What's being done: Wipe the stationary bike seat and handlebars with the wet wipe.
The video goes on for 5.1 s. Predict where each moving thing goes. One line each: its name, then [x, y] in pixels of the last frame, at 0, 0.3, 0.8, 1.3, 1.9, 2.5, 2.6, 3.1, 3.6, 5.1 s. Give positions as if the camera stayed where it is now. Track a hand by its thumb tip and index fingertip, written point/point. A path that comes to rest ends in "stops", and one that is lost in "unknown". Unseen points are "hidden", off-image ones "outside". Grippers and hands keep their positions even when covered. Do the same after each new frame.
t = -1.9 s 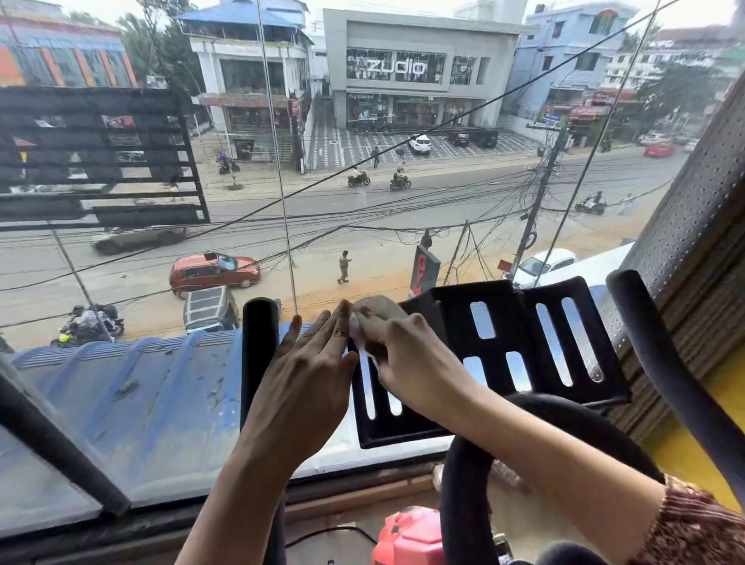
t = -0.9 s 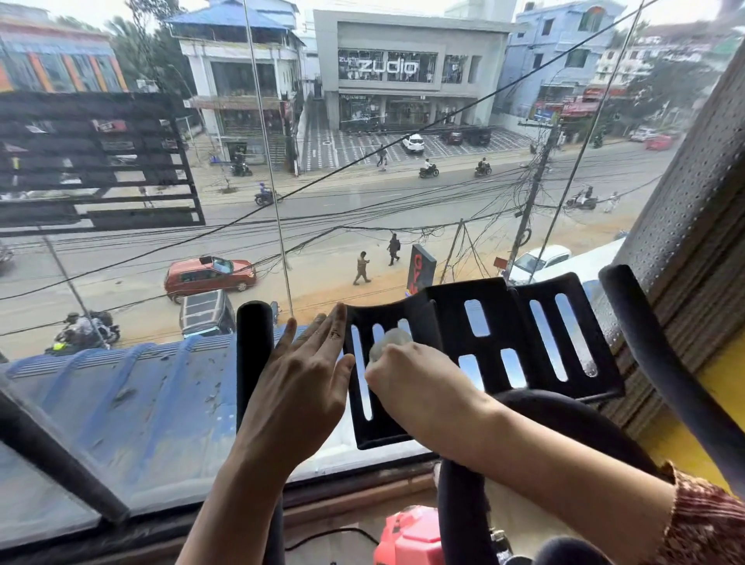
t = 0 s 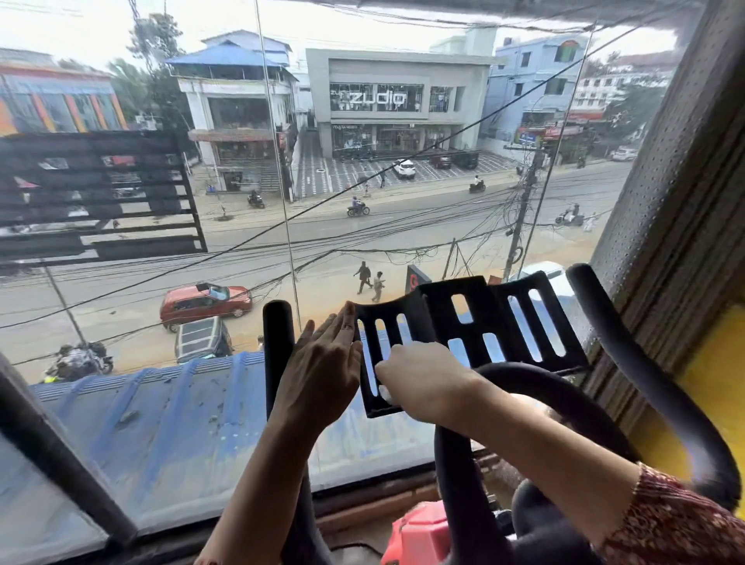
white wet wipe: [385, 394] [406, 354] [666, 500] hidden hidden hidden hidden hidden hidden outside
left hand: [355, 341]/[345, 301] [365, 356]/[363, 322] [610, 523]/[605, 461] unknown
right hand: [393, 370]/[402, 382] [402, 343]/[410, 366] [665, 494]/[665, 467] unknown

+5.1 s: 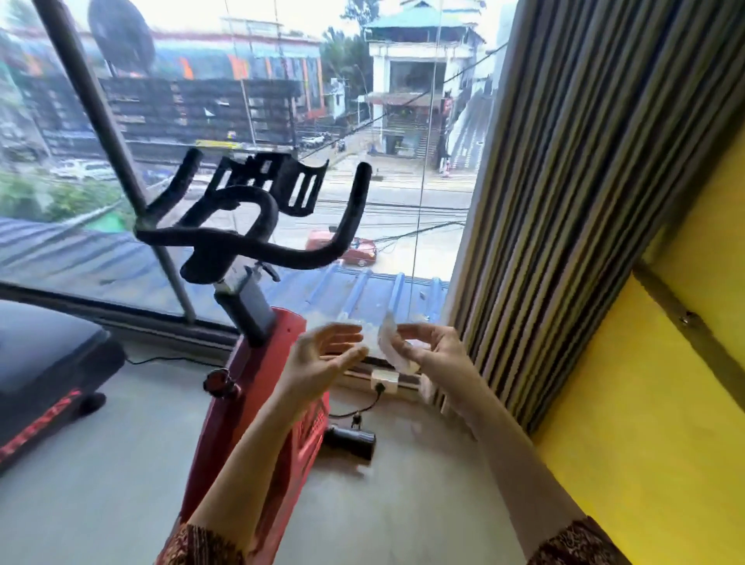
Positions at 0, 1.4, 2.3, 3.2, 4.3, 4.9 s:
white wet wipe: [392, 346] [351, 205] [359, 176] [329, 238] [235, 241] [257, 249]
left hand: [375, 347]/[365, 326] [363, 203]/[351, 204] [360, 213]/[346, 209] [330, 256]/[314, 247] [231, 252]/[226, 238] [246, 257]/[241, 241]
right hand: [387, 337]/[388, 331] [359, 192]/[350, 186] [370, 183]/[359, 176] [341, 247]/[328, 236] [259, 253]/[246, 235] [272, 272]/[261, 238]

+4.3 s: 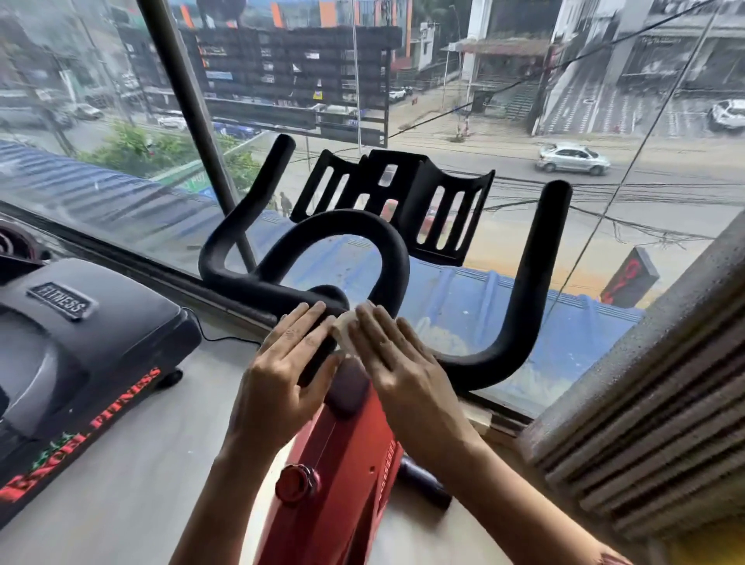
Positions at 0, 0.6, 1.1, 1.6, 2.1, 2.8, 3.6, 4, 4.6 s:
white wet wipe: [345, 328] [375, 334] [480, 352] [505, 328] [515, 317] [279, 310] [391, 344] [381, 266] hidden
left hand: [337, 348]/[329, 315] [358, 354]/[352, 321] [453, 378]/[428, 342] [476, 367]/[447, 344] [473, 376]/[446, 345] [285, 329]/[265, 284] [318, 339]/[308, 288] [323, 325]/[321, 286] [323, 324]/[323, 292]
right hand: [385, 359]/[362, 315] [395, 372]/[385, 322] [483, 375]/[477, 341] [519, 346]/[500, 320] [524, 342]/[510, 319] [301, 326]/[289, 290] [416, 380]/[389, 347] [383, 278]/[384, 263] [359, 345]/[356, 316]

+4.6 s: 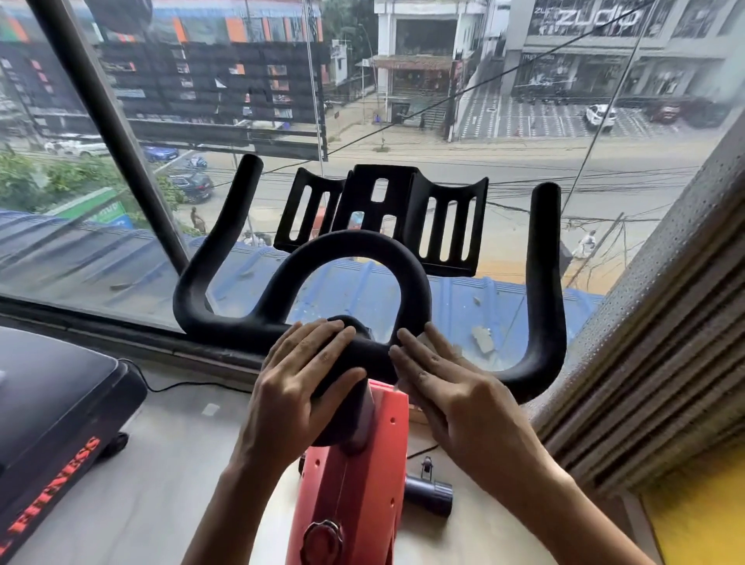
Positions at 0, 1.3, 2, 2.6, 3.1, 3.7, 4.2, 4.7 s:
white wet wipe: hidden [418, 257] hidden hidden [419, 242] [380, 140] [379, 226] [387, 177]
left hand: [356, 362]/[346, 326] [412, 191]/[402, 159] [413, 189]/[405, 156] [410, 188]/[406, 155] [412, 190]/[407, 156] [356, 189]/[358, 155] [355, 194]/[362, 165] [371, 218]/[367, 158]
right hand: [408, 380]/[391, 348] [434, 258]/[425, 268] [464, 235]/[464, 238] [458, 241]/[456, 247] [444, 247]/[419, 254] [387, 151]/[365, 138] [398, 211]/[388, 225] [391, 210]/[389, 213]

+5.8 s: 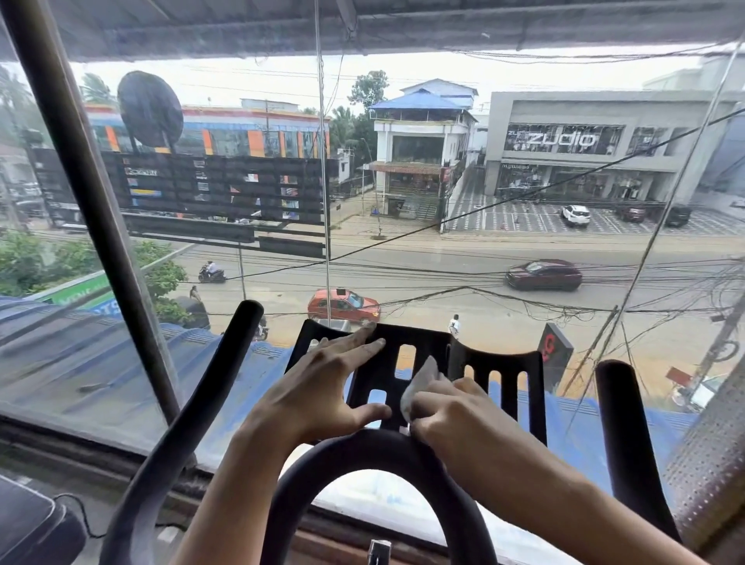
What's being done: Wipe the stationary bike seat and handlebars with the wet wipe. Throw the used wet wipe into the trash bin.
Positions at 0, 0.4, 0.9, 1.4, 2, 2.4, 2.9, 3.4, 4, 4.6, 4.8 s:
white wet wipe: [419, 386] [457, 348] [492, 391] [468, 378] [465, 457] [469, 443] outside hidden hidden hidden hidden
left hand: [393, 407]/[391, 325] [453, 428]/[443, 331] [455, 425]/[442, 338] [451, 425]/[442, 342] [451, 433]/[433, 355] [441, 484]/[417, 428] unknown
right hand: [423, 444]/[422, 466] [486, 367]/[466, 360] [517, 417]/[512, 417] [494, 394]/[500, 410] [460, 451]/[469, 472] [463, 435]/[477, 436] outside unknown

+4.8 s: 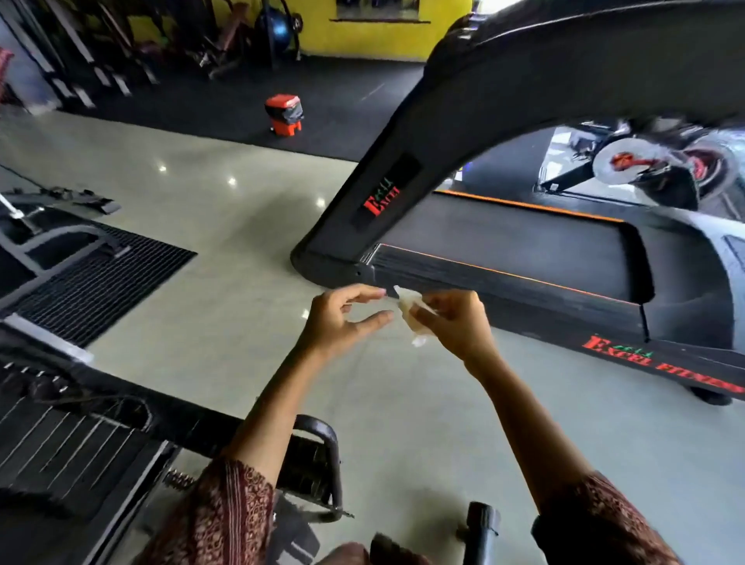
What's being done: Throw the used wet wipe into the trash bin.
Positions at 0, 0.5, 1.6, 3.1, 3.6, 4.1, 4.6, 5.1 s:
white wet wipe: [413, 313] [413, 217] [221, 121] [262, 59] [286, 48] [292, 39] [289, 33] [283, 34]
left hand: [393, 314]/[387, 292] [392, 208]/[389, 196] [209, 117]/[204, 117] [255, 53]/[254, 52] [276, 40]/[277, 41] [284, 35]/[283, 34] [282, 29]/[281, 30] [277, 26]/[275, 26]
right hand: [407, 305]/[417, 314] [404, 206]/[411, 216] [218, 120]/[219, 119] [261, 56]/[261, 54] [286, 49]/[286, 46] [291, 38]/[291, 37] [289, 33]/[288, 31] [282, 33]/[281, 34]

